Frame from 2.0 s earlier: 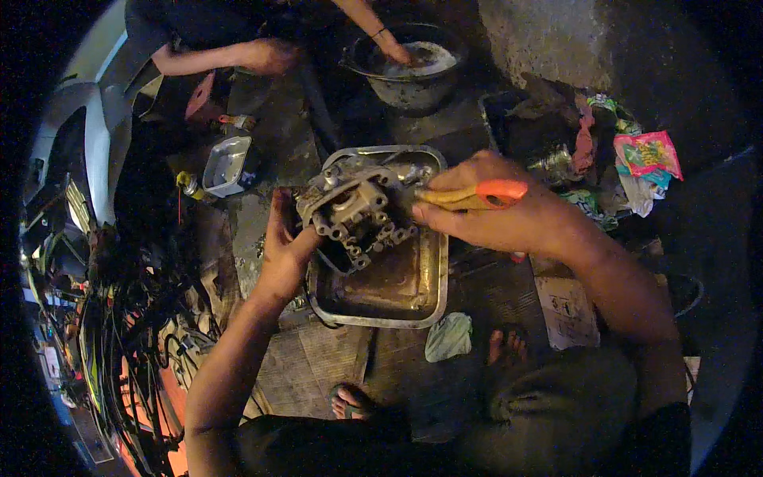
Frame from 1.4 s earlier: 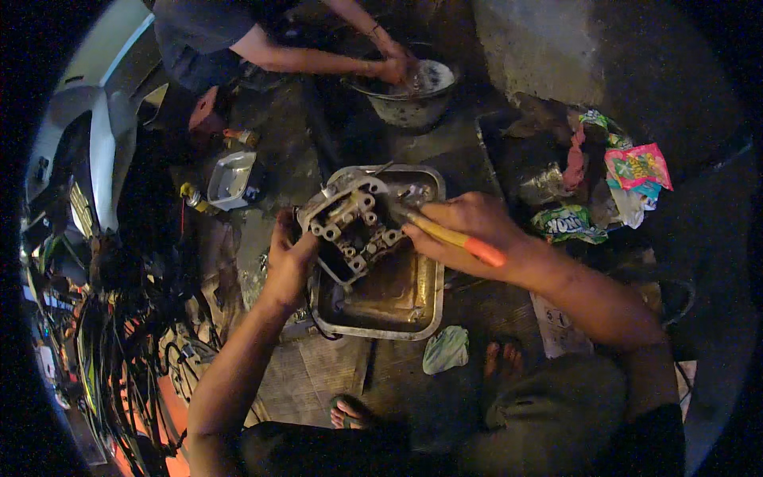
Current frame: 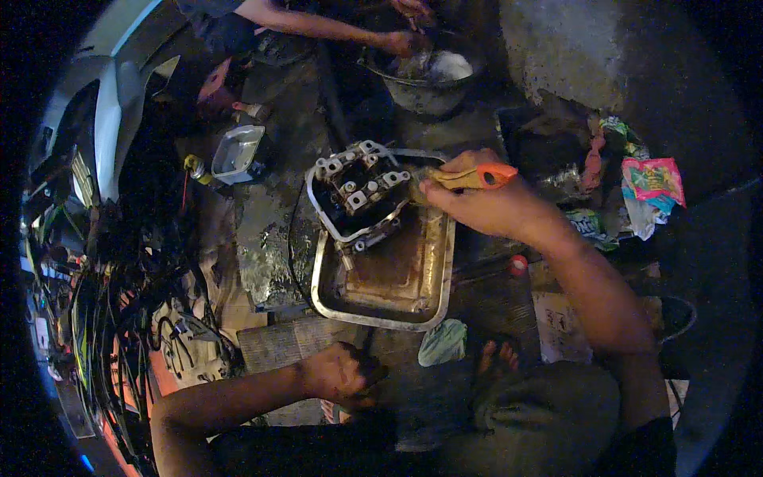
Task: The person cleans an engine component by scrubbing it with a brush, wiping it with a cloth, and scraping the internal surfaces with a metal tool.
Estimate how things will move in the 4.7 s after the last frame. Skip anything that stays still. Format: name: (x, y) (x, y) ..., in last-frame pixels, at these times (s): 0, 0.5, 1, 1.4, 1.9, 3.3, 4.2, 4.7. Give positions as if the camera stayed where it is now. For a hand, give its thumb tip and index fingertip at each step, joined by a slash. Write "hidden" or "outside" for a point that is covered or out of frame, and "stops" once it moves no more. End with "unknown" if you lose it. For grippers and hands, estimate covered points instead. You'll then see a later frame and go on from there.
paintbrush with orange-tipped yellow handle: (463, 179) (464, 178) (465, 177) (464, 179) (476, 155) (468, 189) (468, 181) (470, 178)
metal engine cylinder head: (360, 194) (360, 194) (360, 194) (360, 194) (366, 189) (368, 201) (369, 188) (375, 187)
long dark wire brush: (366, 358) (290, 303) (215, 232) hidden hidden (282, 86) stops
left hand: (374, 396)/(381, 376) (369, 356)/(352, 336) (207, 275)/(207, 245) (292, 205)/(274, 179) (327, 182)/(296, 184) (325, 210)/(303, 176) (341, 213)/(306, 160) (343, 239)/(324, 180)
right hand: (423, 187)/(443, 188) (421, 190)/(441, 189) (424, 185)/(445, 192) (424, 186)/(446, 200) (432, 160)/(445, 166) (433, 196)/(445, 189) (432, 188)/(450, 190) (432, 181)/(449, 185)

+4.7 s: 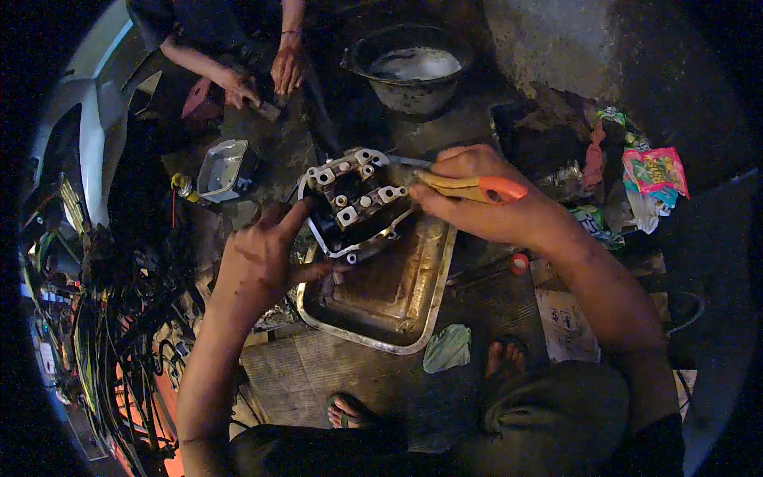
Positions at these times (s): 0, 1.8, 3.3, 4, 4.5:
paintbrush with orange-tipped yellow handle: (459, 187) (474, 191) (354, 223) (351, 183) (350, 181)
metal engine cylinder head: (358, 205) (355, 207) (330, 211) stops
left hand: (330, 261)/(305, 200) (378, 339)/(365, 322) (341, 270)/(344, 282) (343, 269)/(345, 284) (347, 266)/(345, 282)
right hand: (418, 194)/(437, 195) (433, 191)/(454, 193) (314, 219)/(315, 193) (316, 221)/(328, 210) (313, 216)/(322, 201)

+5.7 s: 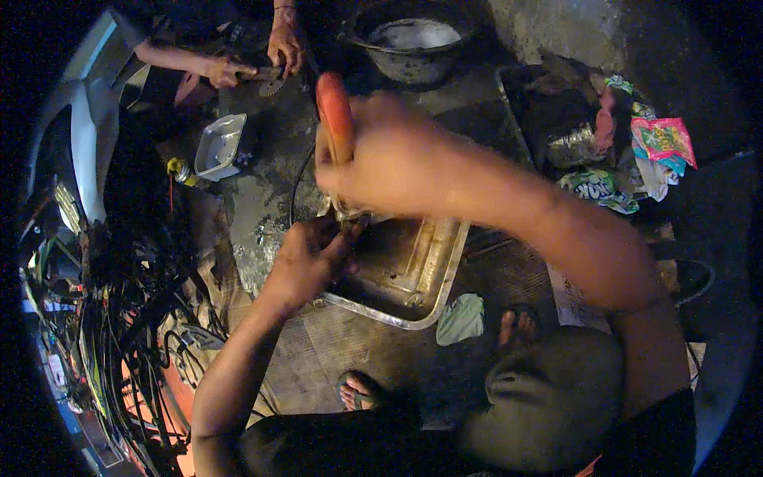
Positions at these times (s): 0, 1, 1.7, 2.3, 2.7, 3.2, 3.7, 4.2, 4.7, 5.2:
paintbrush with orange-tipped yellow handle: (340, 143) (341, 122) (347, 119) (360, 175) (473, 203) (425, 260) (426, 252) (424, 258) (423, 262) (432, 247)
metal engine cylinder head: (355, 215) (356, 197) (364, 196) (376, 144) (382, 158) stops
left hand: (351, 226)/(346, 242) (353, 228)/(348, 238) (352, 217)/(347, 233) (350, 219)/(349, 236) (351, 227)/(343, 233) (365, 212)/(340, 146) (353, 206)/(340, 172) (371, 208)/(341, 168) (359, 207)/(338, 164) (292, 177)/(322, 176)
right hand: (324, 174)/(333, 160) (325, 167)/(329, 151) (332, 160)/(337, 152) (329, 170)/(343, 156) (424, 222)/(433, 210) (409, 271)/(415, 253) (410, 264)/(426, 249) (407, 267)/(422, 249) (407, 268)/(419, 251) (413, 264)/(410, 243)

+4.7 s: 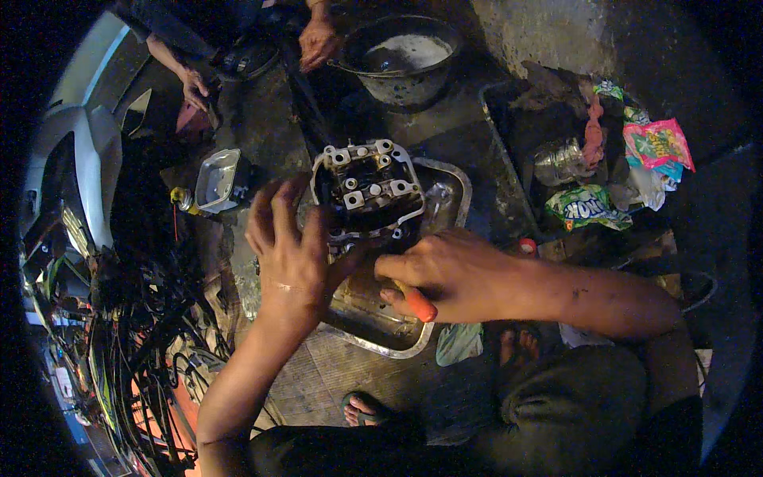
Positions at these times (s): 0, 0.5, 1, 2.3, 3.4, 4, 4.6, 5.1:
paintbrush with orange-tipped yellow handle: (408, 293) (416, 279) (433, 246) (413, 285) (359, 164) (345, 203) (349, 208) (452, 131)
metal engine cylinder head: (368, 192) (368, 192) (368, 192) (372, 197) (360, 197) (351, 193) (362, 191) (377, 194)
left hand: (347, 240)/(323, 202) (278, 220)/(307, 216) (381, 312)/(377, 279) (353, 264)/(311, 237) (362, 249)/(339, 201) (359, 253)/(331, 201) (360, 258)/(329, 200) (362, 254)/(333, 205)
right hand: (391, 299)/(404, 282) (397, 296)/(395, 275) (406, 267)/(417, 246) (417, 297)/(384, 275) (327, 196)/(338, 183) (320, 207)/(333, 191) (326, 213)/(332, 199) (419, 125)/(409, 136)

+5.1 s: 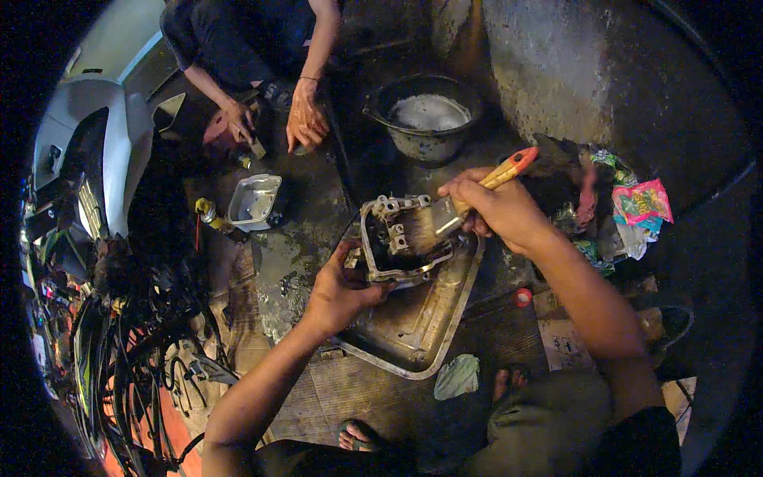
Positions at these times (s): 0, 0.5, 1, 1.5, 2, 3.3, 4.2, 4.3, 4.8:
paintbrush with orange-tipped yellow handle: (475, 193) (495, 194) (500, 226) (494, 232) (508, 217) (415, 235) (444, 323) (451, 318) (522, 228)
left hand: (386, 288)/(363, 243) (384, 288)/(363, 242) (384, 285)/(362, 238) (393, 288)/(369, 241) (392, 290)/(367, 242) (393, 288)/(367, 240) (388, 289)/(365, 242) (387, 294)/(366, 244) (380, 259)/(364, 244)
right hand: (451, 186)/(440, 194) (456, 202)/(456, 200) (467, 224)/(457, 214) (468, 225)/(457, 219) (464, 211)/(453, 197) (380, 227)/(385, 216) (428, 329)/(415, 309) (433, 325)/(420, 303) (481, 226)/(477, 213)

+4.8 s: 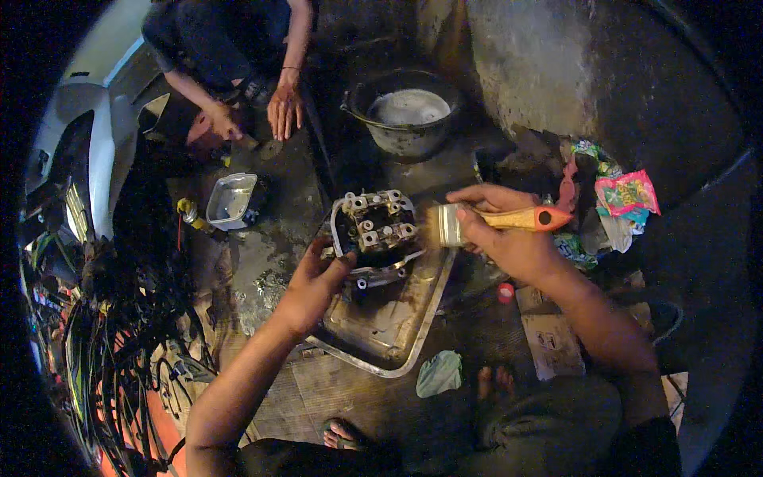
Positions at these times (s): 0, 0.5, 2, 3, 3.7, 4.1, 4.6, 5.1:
paintbrush with orange-tipped yellow handle: (495, 221) (487, 232) (450, 185) (457, 191) (457, 185) (453, 175) (452, 182) (456, 188)
right hand: (451, 219)/(447, 206) (455, 225)/(452, 213) (424, 192)/(420, 189) (428, 194)/(418, 192) (428, 191)/(420, 192) (422, 189)/(413, 192) (425, 197)/(417, 199) (428, 201)/(421, 205)

